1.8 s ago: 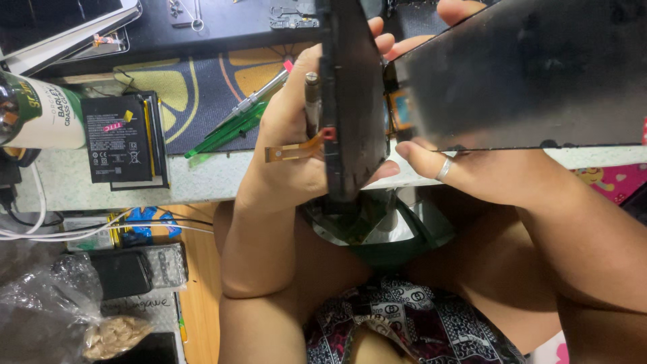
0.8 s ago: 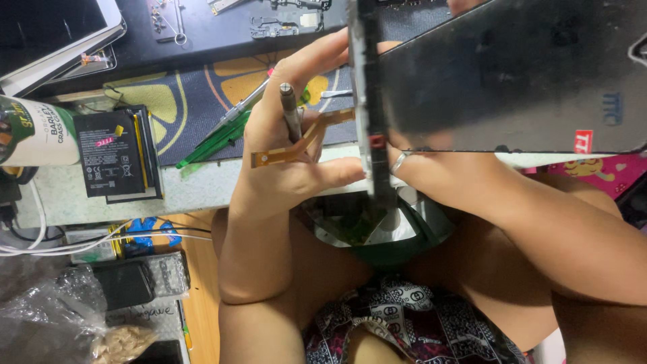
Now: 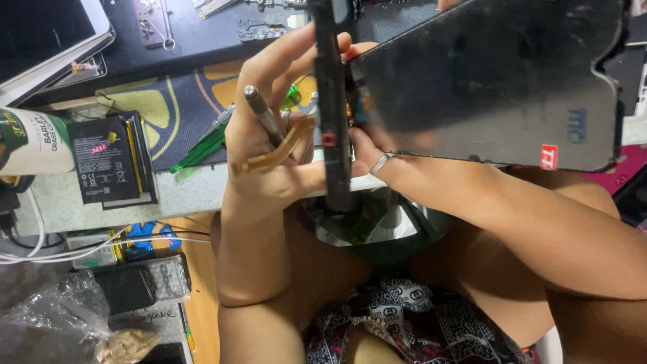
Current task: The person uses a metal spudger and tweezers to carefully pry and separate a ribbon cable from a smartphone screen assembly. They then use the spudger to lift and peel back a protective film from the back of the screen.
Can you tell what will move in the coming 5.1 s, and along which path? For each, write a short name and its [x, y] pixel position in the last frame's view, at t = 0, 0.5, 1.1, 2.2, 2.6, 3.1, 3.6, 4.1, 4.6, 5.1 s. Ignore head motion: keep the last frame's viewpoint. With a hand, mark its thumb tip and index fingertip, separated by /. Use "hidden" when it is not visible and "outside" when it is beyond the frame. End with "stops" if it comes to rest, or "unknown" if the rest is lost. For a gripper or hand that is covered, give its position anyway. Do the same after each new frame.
phone midframe with black backing and yellow tape: [332, 101] [292, 70] [350, 63] [463, 30] [456, 31] [476, 35] [479, 37] [485, 43] [486, 43] [480, 34]
phone screen panel with ribbon cable: [490, 89] [498, 60] [494, 57] hidden hidden hidden hidden hidden hidden [645, 16]
metal spudger knife with ribbed handle: [265, 116] [238, 87] [268, 110] [233, 148] [248, 153] [259, 159] [271, 160] [269, 155] [278, 156] [185, 240]
left hand: [362, 167]/[302, 36] [355, 154]/[294, 43] [363, 150]/[298, 28] [190, 181]/[266, 123] [221, 194]/[279, 130] [263, 183]/[285, 130] [314, 173]/[307, 119] [311, 162]/[310, 117] [319, 156]/[315, 119] [220, 220]/[239, 158]
right hand: [357, 140]/[358, 108] [353, 123]/[355, 61] [347, 120]/[394, 24] [435, 86]/[402, 70] [439, 83]/[402, 69] [418, 89]/[383, 64] [403, 98]/[381, 65] [400, 94]/[380, 64] [396, 101]/[392, 23] [374, 116]/[399, 70]

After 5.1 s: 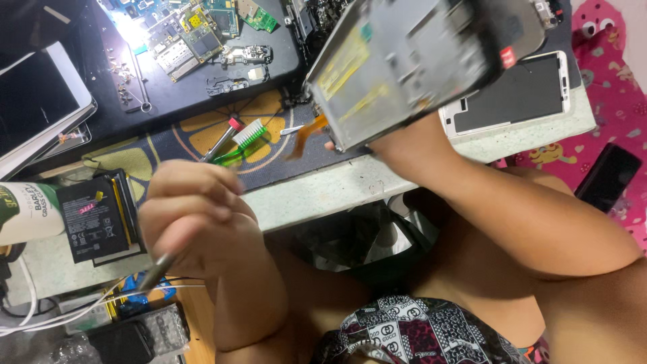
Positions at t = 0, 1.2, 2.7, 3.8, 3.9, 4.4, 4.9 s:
phone midframe with black backing and yellow tape: [404, 66] [220, 174] [317, 252] [361, 242] [365, 242] [361, 234] [365, 229]
phone screen panel with ribbon cable: [524, 35] [362, 60] [345, 94] [329, 104] [327, 105] [329, 102] [337, 86]
metal spudger knife with ribbed handle: [160, 271] hidden [264, 231] hidden hidden [224, 184] [224, 187]
left hand: [186, 249]/[206, 197] [321, 180]/[239, 105] [297, 180]/[300, 163] [321, 179]/[316, 182] [321, 178]/[315, 181] [302, 181]/[321, 177] [306, 177]/[318, 179]
right hand: [333, 145]/[347, 103] [339, 113]/[359, 50] [345, 88]/[360, 53] [344, 148]/[333, 89] [341, 153]/[328, 89] [324, 137]/[332, 69] [333, 97]/[360, 61]

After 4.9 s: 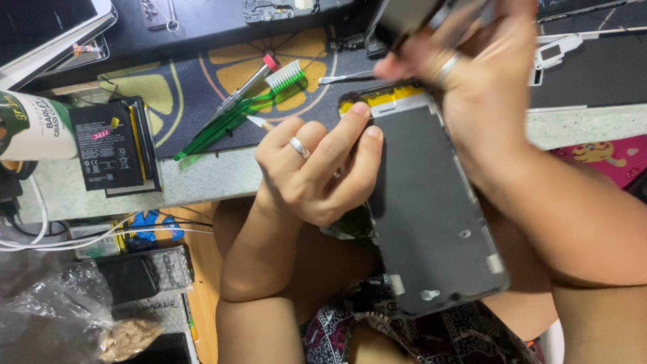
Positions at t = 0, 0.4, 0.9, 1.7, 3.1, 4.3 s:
phone midframe with black backing and yellow tape: [425, 197] [415, 173] [405, 117] [384, 155] stops
phone screen panel with ribbon cable: [414, 18] [460, 11] outside [336, 54] [332, 64] [350, 12]
metal spudger knife with ribbed handle: [261, 123] [253, 127] [352, 169] [285, 135] [309, 142] [313, 138]
left hand: [356, 128]/[373, 131] [342, 121]/[371, 119] [331, 140]/[341, 131] [326, 94]/[309, 74] [354, 122]/[289, 44] [342, 94]/[275, 52]
right hand: [405, 32]/outside outside outside [382, 118]/[369, 20] [373, 102]/[349, 29] [372, 115]/[358, 58]

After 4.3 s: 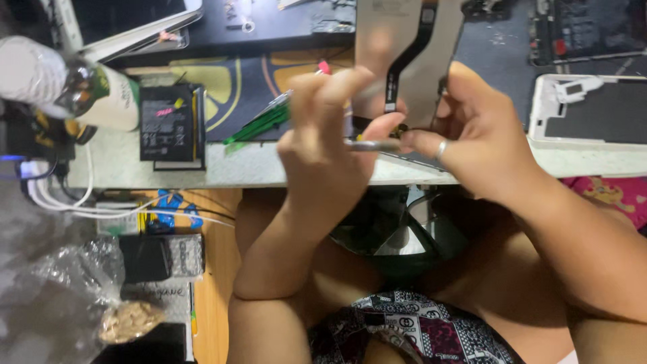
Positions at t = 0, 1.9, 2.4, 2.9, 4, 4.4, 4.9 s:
phone midframe with black backing and yellow tape: [417, 161] hidden hidden hidden [413, 142] [415, 151] [415, 151]
metal spudger knife with ribbed handle: [369, 146] [101, 282] [85, 264] [99, 269] [295, 118] [294, 111] [301, 113]
left hand: [396, 115]/[358, 74] [81, 235]/[44, 253] [85, 210]/[65, 217] [63, 290]/[49, 257] [328, 96]/[313, 87] [328, 91]/[323, 74] [334, 104]/[329, 89]

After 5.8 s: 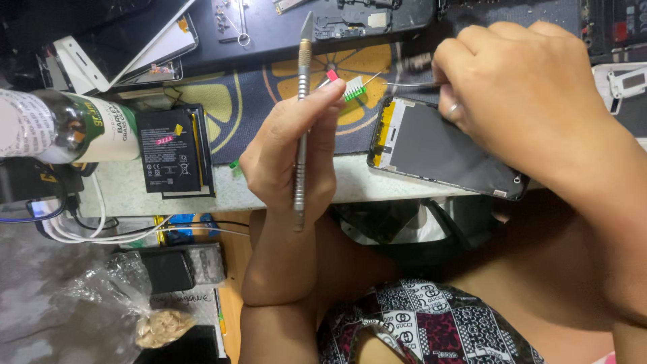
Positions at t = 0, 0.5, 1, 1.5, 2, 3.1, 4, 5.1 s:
metal spudger knife with ribbed handle: [301, 131] [303, 163] [261, 115] [328, 129] [313, 126] [349, 208] [372, 205] [374, 199]
silver metal tweezers: [420, 84] [359, 102] [290, 83] [268, 98] stops
small black speaker module: [417, 64] [417, 64] [437, 60] [458, 56] [458, 58] [470, 80] stops
left hand: [343, 102]/[337, 83] [294, 115]/[303, 107] [259, 95]/[253, 87] [337, 123]/[340, 117] [316, 106]/[317, 108] [379, 173]/[380, 156] [396, 154]/[391, 153] [401, 151]/[398, 147]
right hand: [445, 95]/[452, 80] [462, 93]/[420, 73] [423, 65]/[427, 62] [482, 75]/[485, 55] [477, 79]/[478, 64] [436, 197]/[423, 136] [434, 200]/[426, 138] [439, 201]/[430, 140]

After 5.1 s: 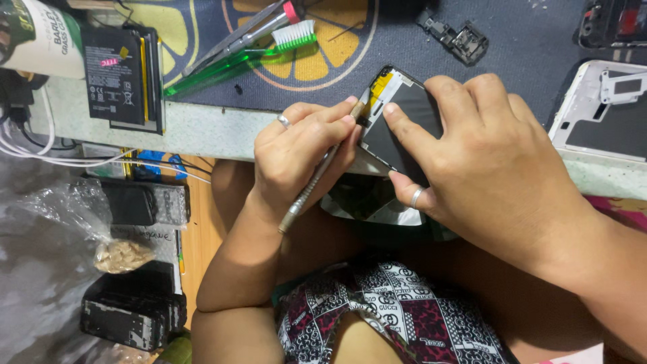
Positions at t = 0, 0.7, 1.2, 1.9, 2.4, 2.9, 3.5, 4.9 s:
phone midframe with black backing and yellow tape: [412, 129] [413, 127] [416, 128] [416, 127] [417, 128] [413, 128] [413, 129] [431, 122]
metal spudger knife with ribbed handle: [321, 168] [320, 170] [334, 159] [331, 163] [334, 156] [332, 161] [336, 159] [332, 182]
left hand: [362, 117]/[352, 111] [361, 118]/[349, 120] [363, 116]/[353, 112] [366, 111]/[357, 110] [369, 109]/[358, 107] [373, 104]/[363, 99] [366, 113]/[357, 109] [357, 132]/[352, 132]
right hand: [402, 181]/[397, 107] [404, 182]/[400, 109] [404, 183]/[399, 110] [403, 182]/[398, 112] [406, 182]/[400, 114] [404, 182]/[396, 116] [405, 183]/[395, 115] [370, 65]/[372, 52]

